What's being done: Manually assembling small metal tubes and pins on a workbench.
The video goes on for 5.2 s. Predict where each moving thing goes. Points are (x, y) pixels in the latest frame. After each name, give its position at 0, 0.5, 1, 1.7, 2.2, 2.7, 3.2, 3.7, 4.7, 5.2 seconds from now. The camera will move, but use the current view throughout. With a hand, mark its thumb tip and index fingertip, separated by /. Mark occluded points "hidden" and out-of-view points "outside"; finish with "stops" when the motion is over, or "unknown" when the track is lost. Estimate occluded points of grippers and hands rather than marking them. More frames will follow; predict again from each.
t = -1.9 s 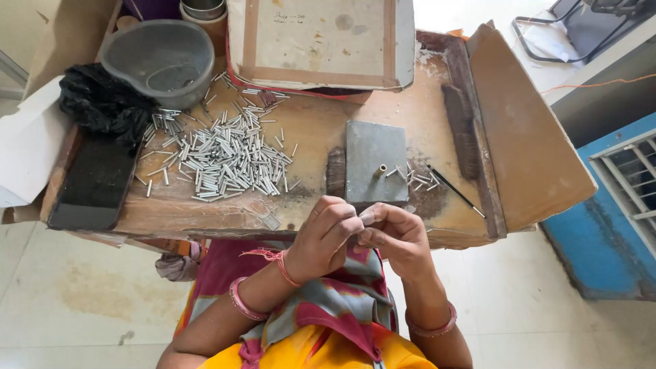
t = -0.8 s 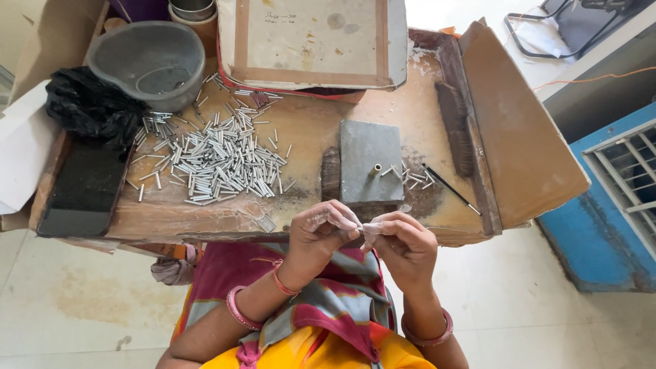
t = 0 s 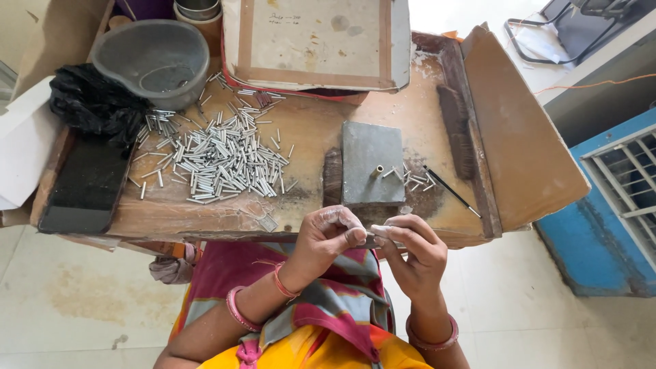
small silver metal tube: (369, 233) (366, 234) (364, 236) (393, 185) hidden hidden hidden hidden hidden hidden
left hand: (362, 232)/(357, 234) (362, 237)/(354, 235) (361, 238)/(354, 237) (334, 170)/(333, 150) (334, 155)/(331, 150) (317, 149)/(328, 150) (322, 197)/(320, 187) (338, 212)/(342, 194) (283, 145)/(283, 137) (333, 209)/(341, 201)
right hand: (380, 236)/(381, 227) (374, 239)/(383, 232) (368, 240)/(376, 232) (402, 190)/(405, 186) (324, 217)/(328, 200) (328, 196)/(325, 185) (331, 195)/(331, 187) (357, 206)/(353, 207) (356, 215)/(355, 209) (356, 213)/(355, 211)

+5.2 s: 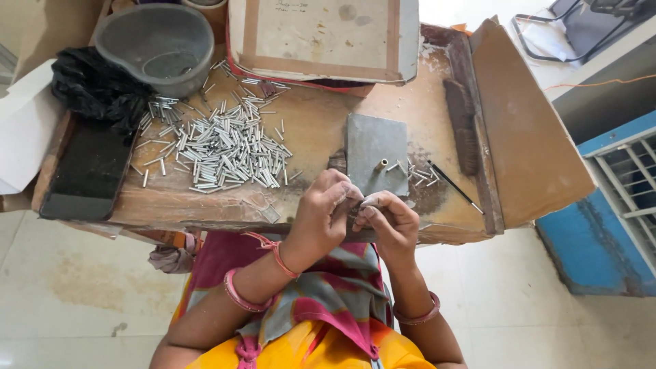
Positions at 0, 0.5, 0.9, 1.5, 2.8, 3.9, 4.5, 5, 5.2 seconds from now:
small silver metal tube: hidden hidden (376, 219) (376, 223) (380, 225) hidden hidden hidden (341, 170)
left hand: (344, 204)/(353, 197) (359, 217)/(366, 203) (367, 226)/(371, 221) (372, 228)/(365, 222) (375, 226)/(366, 223) (324, 181)/(321, 189) unknown
right hand: (366, 209)/(366, 207) (382, 211)/(378, 208) (388, 225)/(387, 219) (387, 227)/(389, 222) (385, 228)/(391, 222) unknown

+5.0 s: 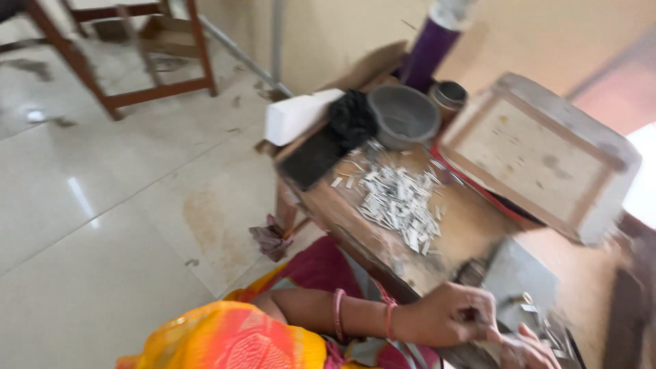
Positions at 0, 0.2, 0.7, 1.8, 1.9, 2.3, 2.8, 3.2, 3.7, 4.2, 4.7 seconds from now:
small silver metal tube: hidden (519, 325) (549, 346) hidden hidden hidden hidden hidden hidden hidden hidden
left hand: (497, 334)/(483, 330) (515, 323)/(497, 325) (505, 337)/(507, 270) (491, 311)/(498, 303) (490, 310)/(493, 304) (507, 342)/(531, 331) (504, 354)/(499, 350) (456, 276)/(475, 278) (478, 279)/(485, 274) (522, 362)/(534, 361) outside
right hand: (515, 343)/(516, 344) (519, 333)/(525, 335) (553, 354)/(568, 355) (501, 317)/(506, 313) (502, 318)/(510, 314) (511, 352)/(510, 348) (507, 367)/(525, 367) (500, 364)/(510, 364) (499, 360)/(511, 362) outside/(524, 366) outside

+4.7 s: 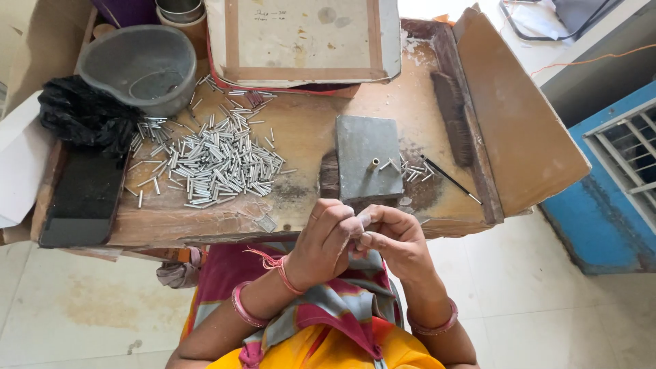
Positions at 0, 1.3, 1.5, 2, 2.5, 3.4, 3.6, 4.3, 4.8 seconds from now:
small silver metal tube: hidden (367, 223) (368, 227) (373, 237) (369, 232) (377, 178) hidden hidden hidden
left hand: (352, 235)/(358, 219) (362, 233)/(355, 228) (362, 231)/(355, 227) (366, 233)/(359, 240) (367, 233)/(358, 236) (335, 161)/(330, 158) (319, 146)/(330, 143) (320, 191)/(319, 182) (337, 212)/(341, 197)
right hand: (370, 234)/(364, 220) (373, 231)/(376, 224) (374, 235)/(379, 213) (381, 237)/(387, 230) (371, 235)/(377, 228) (378, 183)/(378, 177) (340, 185)/(340, 180) (329, 190)/(330, 180) (354, 207)/(348, 206)

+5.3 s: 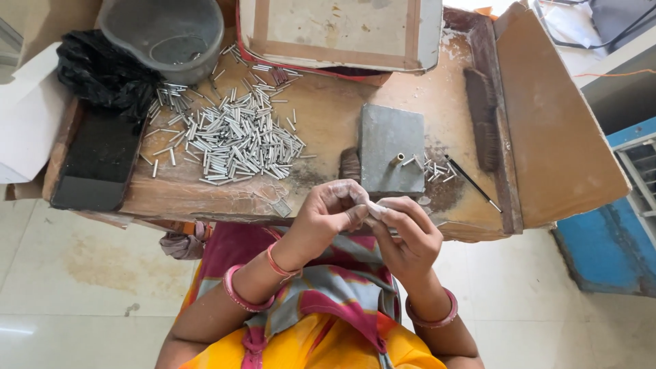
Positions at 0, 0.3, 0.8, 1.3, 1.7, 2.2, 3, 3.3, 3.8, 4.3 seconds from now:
small silver metal tube: hidden hidden hidden hidden hidden (390, 220) (390, 218) (393, 221) (393, 224) (359, 183)
left hand: (366, 207)/(362, 208) (342, 184)/(344, 178) (339, 185)/(348, 177) (371, 215)/(381, 202) (372, 231)/(384, 215) (383, 225)/(379, 220) (384, 225)/(377, 220) (385, 223)/(380, 220) (387, 230)/(382, 225) (346, 193)/(344, 192)
right hand: (372, 218)/(380, 207) (373, 203)/(376, 197) (376, 205)/(378, 198) (392, 206)/(386, 205) (388, 229)/(385, 213) (407, 227)/(406, 223) (395, 225)/(399, 219) (402, 227)/(406, 215) (398, 228)/(403, 216) (385, 201)/(389, 195)

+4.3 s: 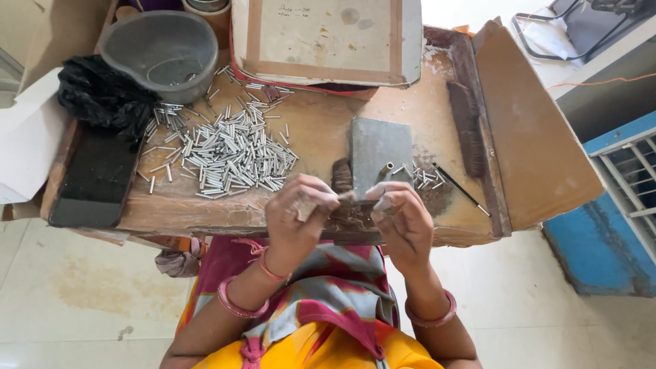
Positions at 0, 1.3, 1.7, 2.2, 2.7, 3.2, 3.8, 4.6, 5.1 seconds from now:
small silver metal tube: (345, 195) (361, 222) (378, 200) hidden hidden hidden hidden hidden hidden
left hand: (334, 205)/(331, 204) (360, 222)/(351, 225) (348, 192)/(343, 187) (343, 154)/(347, 149) (326, 195)/(328, 182) (332, 198)/(332, 185) (353, 220)/(348, 221) (283, 167)/(286, 156) (356, 216)/(360, 208)
right hand: (372, 212)/(375, 206) (361, 225)/(366, 222) (383, 202)/(385, 200) (365, 191)/(364, 185) (340, 195)/(339, 186) (359, 195)/(358, 187) (357, 228)/(363, 215) (360, 221)/(361, 216) (376, 213)/(371, 213)

